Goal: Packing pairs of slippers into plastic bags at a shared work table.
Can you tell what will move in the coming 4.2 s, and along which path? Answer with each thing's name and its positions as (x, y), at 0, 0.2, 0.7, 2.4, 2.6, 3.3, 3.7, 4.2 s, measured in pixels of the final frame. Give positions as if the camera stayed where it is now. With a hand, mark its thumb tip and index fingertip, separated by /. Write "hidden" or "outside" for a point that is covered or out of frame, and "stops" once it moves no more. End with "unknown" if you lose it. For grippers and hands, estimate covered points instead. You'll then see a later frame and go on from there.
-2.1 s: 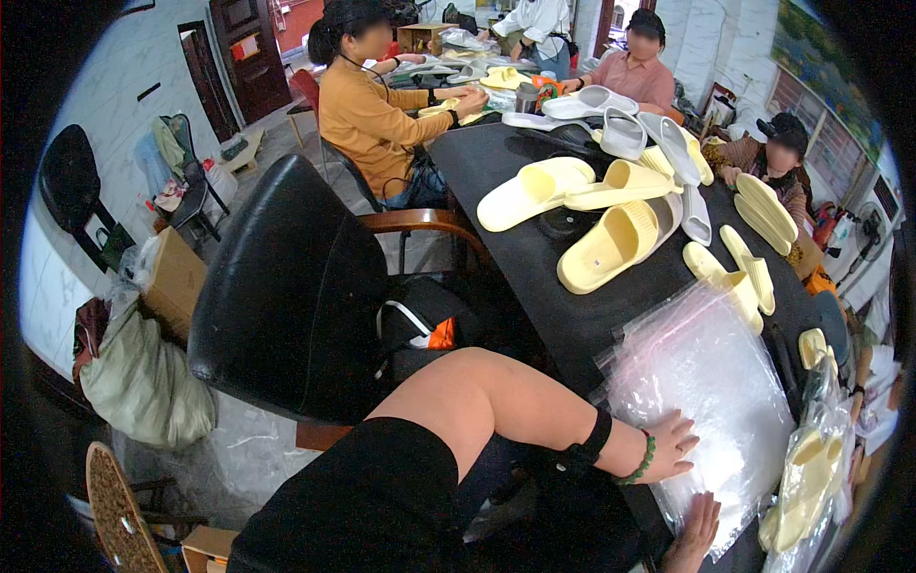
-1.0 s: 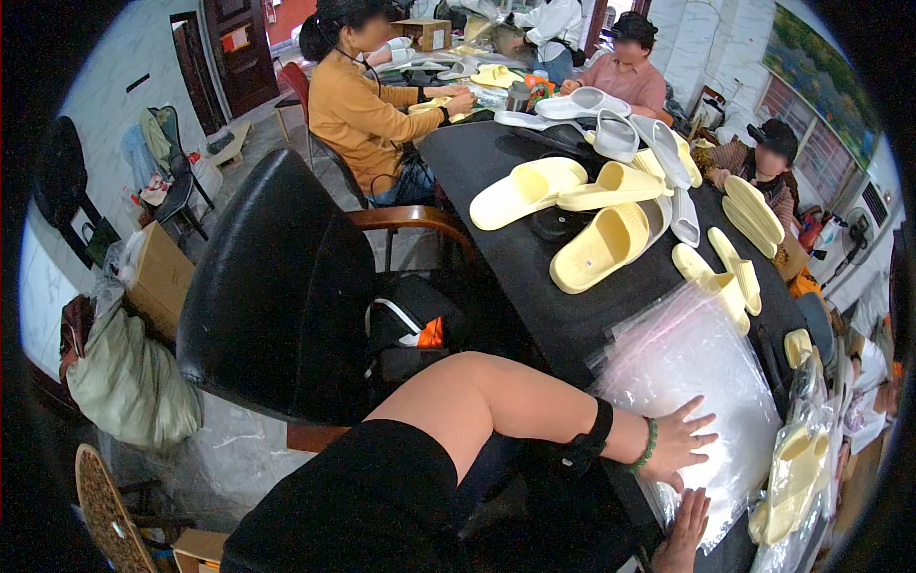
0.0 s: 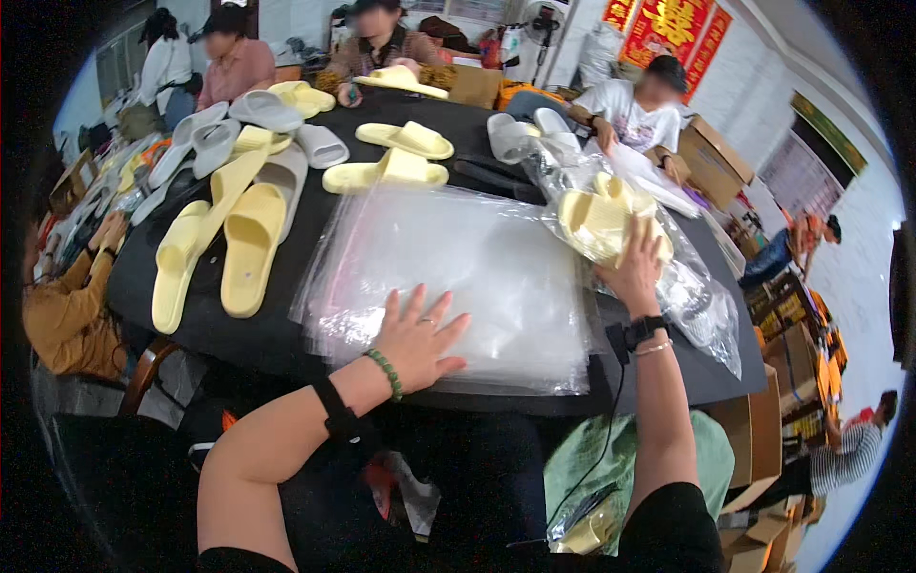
pair of yellow slippers: (608, 222) (623, 219) (577, 147) (436, 267) (446, 271) (478, 276) (452, 284) (453, 288)
clear plastic bag: (601, 212) (615, 207) (560, 136) (436, 286) (444, 286) (461, 284) (447, 288) (449, 287)
left hand: (462, 363)/(463, 317) (465, 362)/(468, 315) (461, 362)/(462, 314) (477, 356)/(472, 314) (476, 357)/(469, 324) (444, 274)/(428, 258) (384, 245)/(354, 221) (388, 242)/(351, 220)
right hand: (604, 270)/(637, 214) (614, 256)/(640, 208) (613, 180)/(661, 123) (560, 321)/(552, 291) (566, 322)/(566, 287) (581, 310)/(577, 282) (558, 231)/(561, 211) (572, 242)/(557, 226)

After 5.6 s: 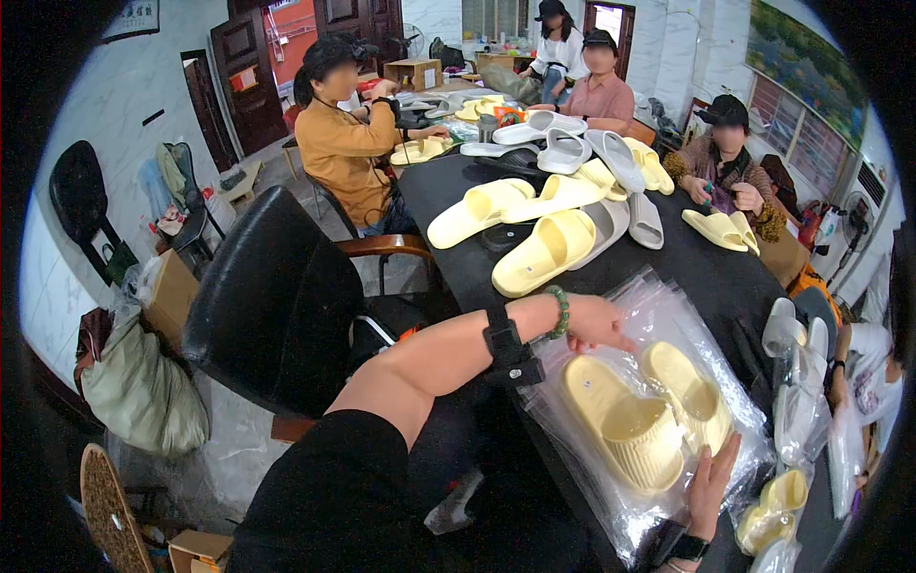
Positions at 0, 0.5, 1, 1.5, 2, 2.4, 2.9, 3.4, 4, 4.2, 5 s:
pair of yellow slippers: (648, 417) (649, 417) (648, 414) (650, 410) (663, 416) (655, 414) (627, 344) (634, 360) (636, 362) (630, 359) (566, 217)
left hand: (633, 352)/(610, 337) (610, 355)/(604, 329) (628, 307)/(629, 304) (604, 282)/(609, 299) (632, 397)/(683, 379) (652, 407)/(665, 405) (619, 339)/(626, 336) (628, 356)/(636, 352) (628, 353)/(638, 351) (626, 353)/(633, 354) (573, 216)/(582, 214)

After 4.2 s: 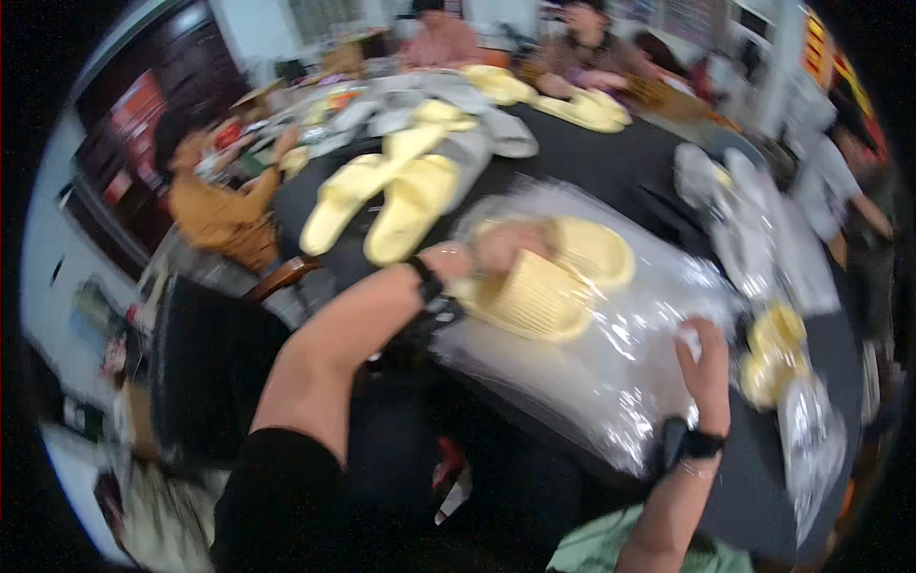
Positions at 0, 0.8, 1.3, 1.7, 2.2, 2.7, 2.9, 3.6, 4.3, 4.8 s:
pair of yellow slippers: (547, 272) (414, 170) (636, 259) (631, 324) (626, 320) (594, 290) (568, 269) (586, 217) (576, 272) (568, 267)
left hand: (539, 268)/(548, 266) (419, 166)/(429, 159) (614, 270)/(610, 254) (600, 328)/(631, 298) (595, 318)/(621, 299) (566, 283)/(584, 280) (546, 261)/(559, 259) (577, 220)/(572, 217) (550, 264)/(553, 251) (511, 335)/(526, 265)
right hand: (681, 343)/(687, 327) (651, 412)/(686, 333) (648, 415)/(687, 336) (649, 410)/(688, 333) (648, 410)/(686, 329) (646, 409)/(686, 332) (647, 410)/(686, 332) (648, 409)/(687, 335) (635, 404)/(675, 331) (644, 410)/(682, 334)

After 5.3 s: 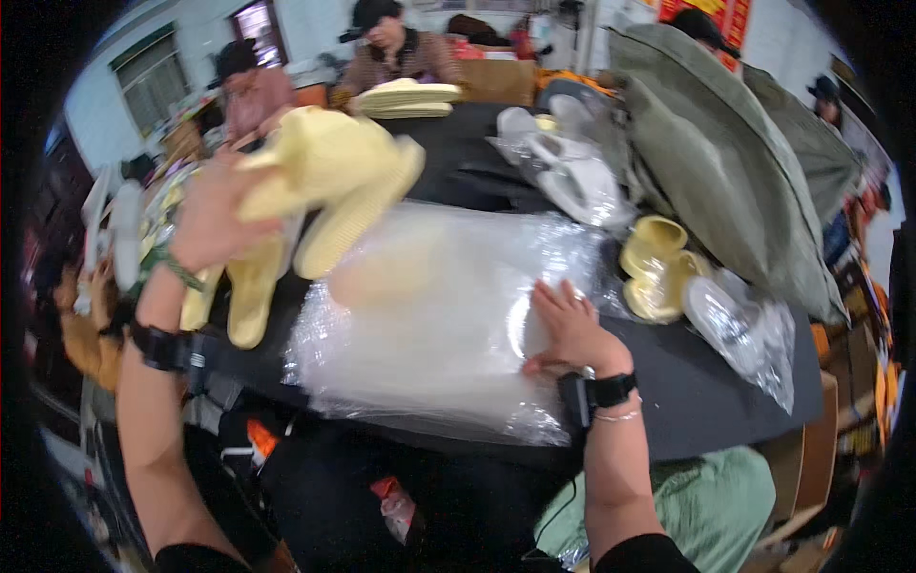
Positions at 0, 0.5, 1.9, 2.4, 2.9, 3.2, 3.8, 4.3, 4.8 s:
pair of yellow slippers: (332, 179) (218, 206) stops
pair of grey slippers: (736, 328) (736, 328) (733, 318) (740, 268) (546, 83) (443, 330) (483, 318) (500, 318) (440, 318)
clear plastic bag: (746, 338) (746, 338) (755, 337) (754, 311) (538, 94) (448, 324) (476, 329) (494, 320) (443, 309)
left hand: (273, 224)/(273, 168) (225, 232)/(203, 226) (467, 367)/(464, 322) (469, 368)/(466, 323) (461, 344)/(456, 309) (313, 245)/(327, 243) (389, 300)/(385, 291) (420, 245)/(410, 243) (356, 203)/(352, 175)
right hand: (534, 373)/(540, 293) (530, 377)/(540, 293) (699, 344)/(723, 277) (742, 292)/(754, 288) (569, 221)/(614, 166) (474, 283)/(491, 252) (589, 267)/(607, 258) (624, 262)/(641, 249) (618, 244)/(625, 224)

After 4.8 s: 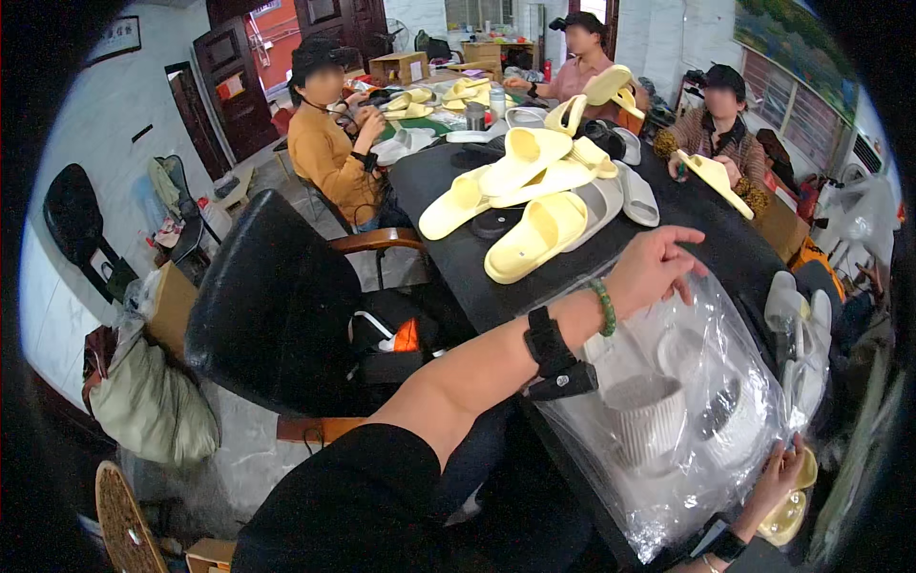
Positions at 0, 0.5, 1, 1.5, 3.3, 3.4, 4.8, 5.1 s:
pair of grey slippers: (667, 401) (653, 392) (645, 396) (652, 398) (616, 360) (617, 359) (600, 142) (606, 203)
clear plastic bag: (667, 394) (652, 385) (654, 401) (652, 400) (669, 415) (669, 415) hidden hidden
left hand: (689, 268)/(695, 241) (647, 270)/(648, 262) (595, 325)/(624, 309) (634, 372)/(687, 380) (625, 355)/(624, 346) (625, 353)/(624, 345) (604, 151)/(610, 127) (586, 229)/(585, 201)
right hand: (780, 446)/(794, 435) (744, 444)/(761, 428) (736, 440)/(774, 416) (667, 475)/(734, 413) (646, 503)/(667, 452) (642, 505)/(660, 465) (689, 466)/(701, 444) (687, 466)/(698, 444)

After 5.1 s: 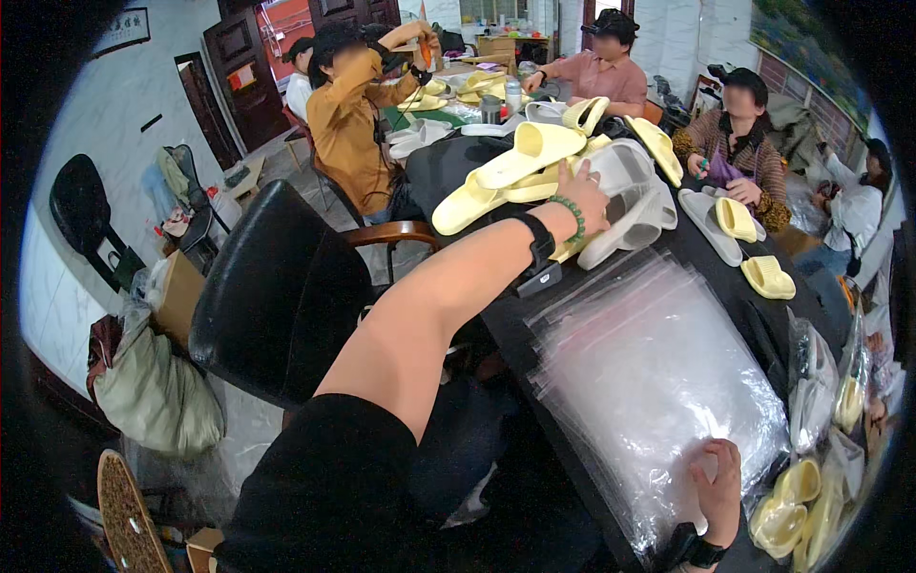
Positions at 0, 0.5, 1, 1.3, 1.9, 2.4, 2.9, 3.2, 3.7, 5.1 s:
pair of grey slippers: (627, 203) (636, 221) stops
stack of clear plastic bags: (661, 401) (667, 401) (661, 399) (659, 399) (660, 403) (664, 410) (659, 404) (668, 403) (667, 427) (698, 495)
left hand: (607, 230)/(606, 201) (609, 319)/(582, 307) (621, 310)/(583, 311) (607, 314)/(579, 312) (600, 339)/(589, 329) (605, 343)/(587, 308) (605, 334)/(580, 323) (604, 335)/(583, 321) (609, 358)/(591, 318) (633, 463)/(642, 462)
right hand: (696, 476)/(709, 454) (752, 468)/(755, 477) (723, 476)/(725, 503) (728, 477)/(737, 495) (717, 472)/(739, 485) (728, 477)/(749, 489) (716, 472)/(742, 485) (746, 450)/(734, 457) (731, 510)/(731, 489) outside

